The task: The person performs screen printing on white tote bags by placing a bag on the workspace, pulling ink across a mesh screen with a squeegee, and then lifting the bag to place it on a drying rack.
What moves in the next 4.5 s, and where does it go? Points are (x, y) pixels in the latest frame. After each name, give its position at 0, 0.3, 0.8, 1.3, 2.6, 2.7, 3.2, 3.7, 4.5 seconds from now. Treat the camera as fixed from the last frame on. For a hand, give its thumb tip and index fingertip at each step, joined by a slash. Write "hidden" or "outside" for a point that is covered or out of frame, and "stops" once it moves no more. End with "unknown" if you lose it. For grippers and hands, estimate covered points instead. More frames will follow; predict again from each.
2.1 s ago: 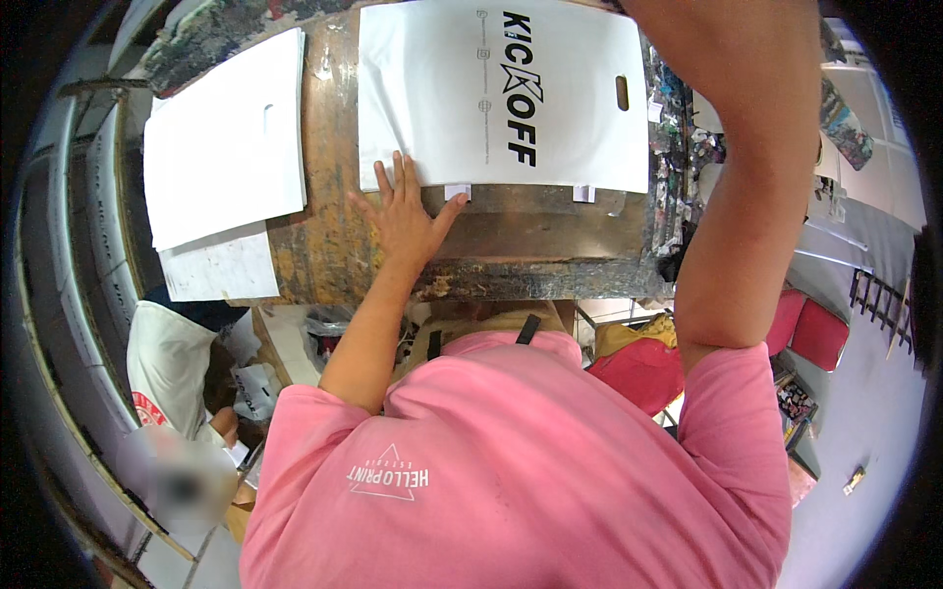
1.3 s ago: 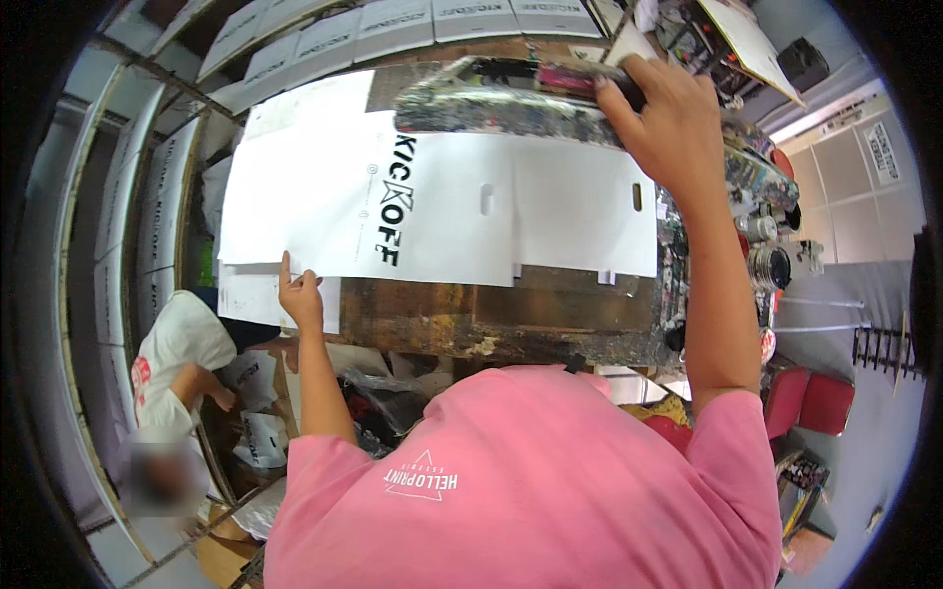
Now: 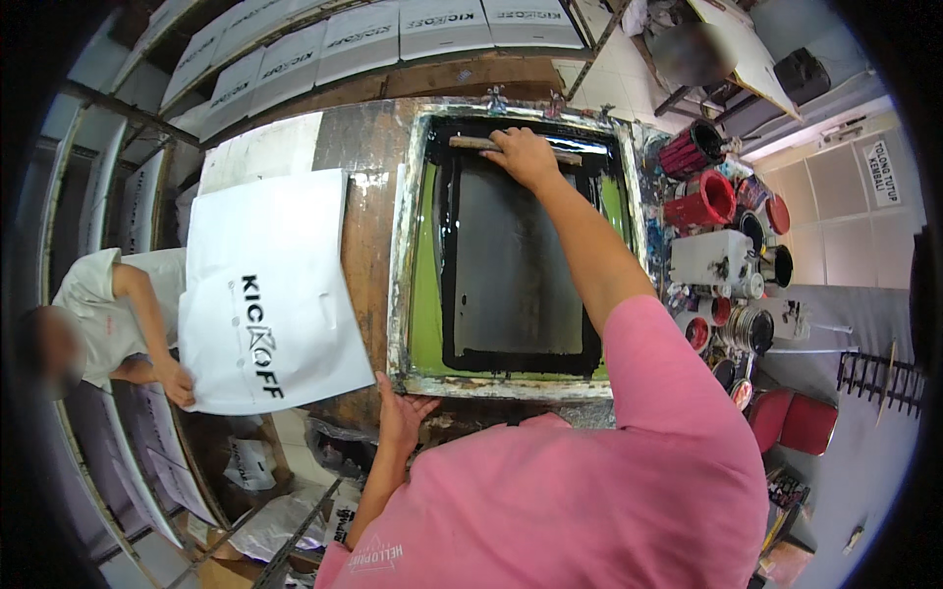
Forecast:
screen printing frame: (519, 253) (525, 253) (525, 246) (515, 247) (609, 280) (616, 263) (641, 206) (550, 241) (513, 269)
wooden squeegee: (516, 150) (517, 286) (517, 359) (514, 179) (579, 265) (586, 243) (577, 156) (537, 208) (531, 342)
white KICKOFF bag: hidden hidden hidden hidden (513, 292) (512, 285) (519, 271) (416, 305) (205, 390)
left hand: (376, 372)/(417, 368) (378, 366)/(422, 359) (388, 350)/(426, 351) (386, 360)/(425, 364) (461, 342)/(423, 301) (467, 348)/(426, 306) (453, 305)/(444, 277) (314, 346)/(306, 323) (356, 358)/(411, 325)
right hand: (486, 157)/(494, 142) (490, 299)/(498, 280) (490, 373)/(493, 350) (488, 193)/(494, 176) (488, 267)/(539, 248) (487, 245)/(544, 227) (485, 145)/(551, 122) (513, 212)/(561, 182) (507, 351)/(521, 313)

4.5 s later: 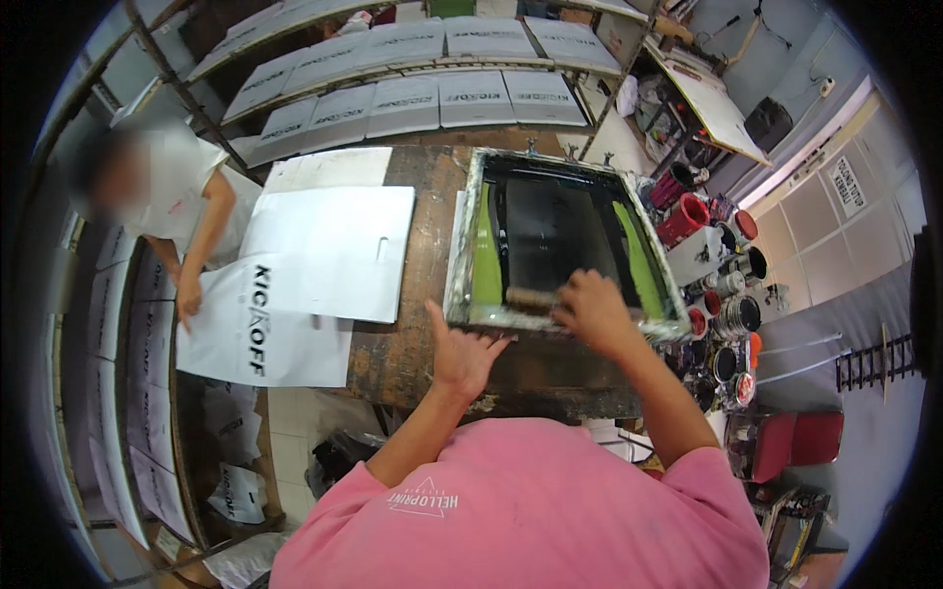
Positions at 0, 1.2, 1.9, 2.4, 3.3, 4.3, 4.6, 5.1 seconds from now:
screen printing frame: (560, 243) (550, 261) (605, 202) (612, 163) (601, 190) (545, 266) (543, 267) (556, 255)
wooden squeegee: (572, 305) (543, 246) (589, 193) (601, 141) (587, 166) (541, 272) (542, 191) (551, 277)
white KICKOFF bag: hidden hidden (551, 282) (559, 263) (376, 287) (218, 247) stops
left hand: (433, 305)/(472, 299) (424, 342)/(458, 358) (509, 323)/(478, 289) (521, 335)/(490, 302) (286, 329)/(276, 322) (432, 343)/(450, 369) (427, 348)/(453, 367) (426, 338)/(457, 348)
right hand: (554, 312)/(563, 283) (523, 251)/(534, 239) (572, 195)/(592, 189) (577, 132)/(596, 136) (579, 163)/(597, 159) (525, 284)/(528, 263) (522, 195)/(532, 190) (529, 285)/(541, 271)

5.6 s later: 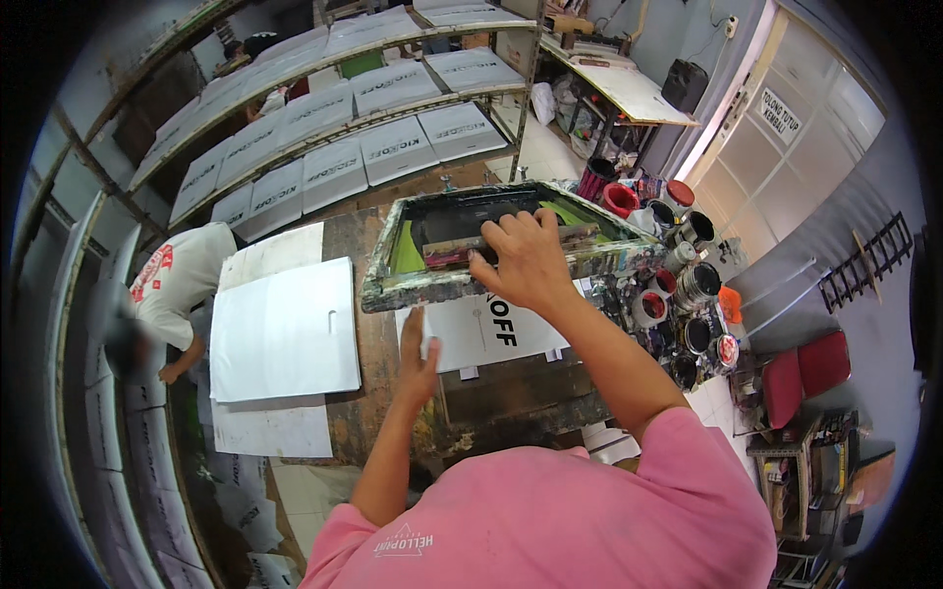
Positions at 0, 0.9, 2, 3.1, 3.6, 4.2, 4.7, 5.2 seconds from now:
screen printing frame: (501, 243) (486, 185) (497, 280) (493, 293) (490, 266) (495, 213) (491, 181) (486, 207)
wooden squeegee: (508, 244) (478, 163) (517, 344) (475, 239) (512, 316) (489, 195) (479, 161) (482, 187)
white KICKOFF bag: (486, 324) (477, 276) (188, 306) (188, 306) (188, 306) hidden hidden hidden
white KICKOFF bag: hidden hidden hidden hidden hidden (489, 306) (487, 277) (344, 354)
left hand: (437, 340)/(416, 310) (406, 346)/(395, 326) (382, 381)/(428, 371) (395, 404)/(435, 406) (378, 375)/(426, 354) (483, 383)/(441, 360) (430, 338)/(421, 325) (259, 400)/(249, 389)
right hand: (476, 257)/(495, 243) (458, 163)/(484, 159) (501, 358)/(509, 343) (455, 248)/(465, 237) (498, 330)/(506, 309) (477, 202)/(496, 190) (463, 160)/(484, 155) (474, 187)/(489, 175)

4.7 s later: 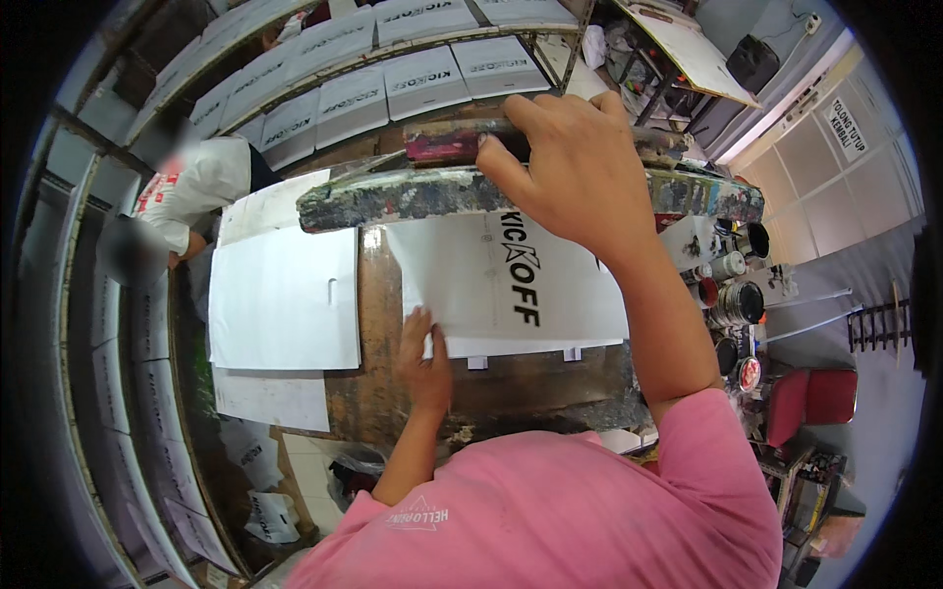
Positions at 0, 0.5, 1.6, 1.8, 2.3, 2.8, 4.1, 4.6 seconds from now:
screen printing frame: (530, 180) (518, 214) (514, 272) (507, 271) (522, 266) (550, 255) (529, 197) (533, 239)
wooden squeegee: (516, 146) (515, 185) (511, 276) (496, 204) (506, 269) (545, 263) (520, 169) (525, 225)
white KICKOFF bag: (508, 283) (343, 324) (282, 258) (282, 258) (282, 258) (282, 258) hidden hidden
white KICKOFF bag: hidden (502, 343) (502, 343) (502, 343) (502, 343) (502, 343) (444, 307) (301, 372)
left hand: (435, 330)/(426, 313) (255, 367)/(245, 355) (402, 379)/(427, 396) (400, 383)/(427, 394) (393, 385)/(430, 381) (412, 328)/(424, 291) (344, 346)/(334, 328) (305, 315)/(285, 297)
right hand: (490, 146)/(524, 134) (503, 187)/(528, 165) (495, 295)/(493, 266) (476, 217)/(482, 203) (481, 281)/(495, 265) (500, 275)/(528, 256) (487, 175)/(524, 161) (507, 235)/(533, 174)

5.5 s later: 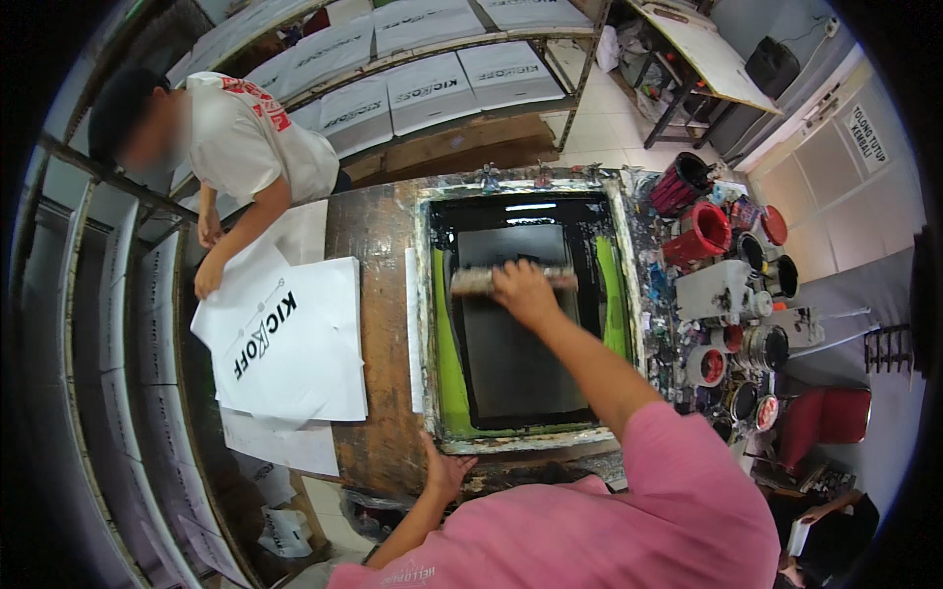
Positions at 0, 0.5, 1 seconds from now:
screen printing frame: (523, 317) (525, 317) (547, 360)
wooden squeegee: (513, 280) (506, 265) (555, 395)
left hand: (421, 430)/(450, 434) (414, 441)/(448, 432) (377, 463)/(431, 427)
right hand: (496, 297)/(497, 273) (482, 277)/(493, 262) (516, 409)/(540, 384)

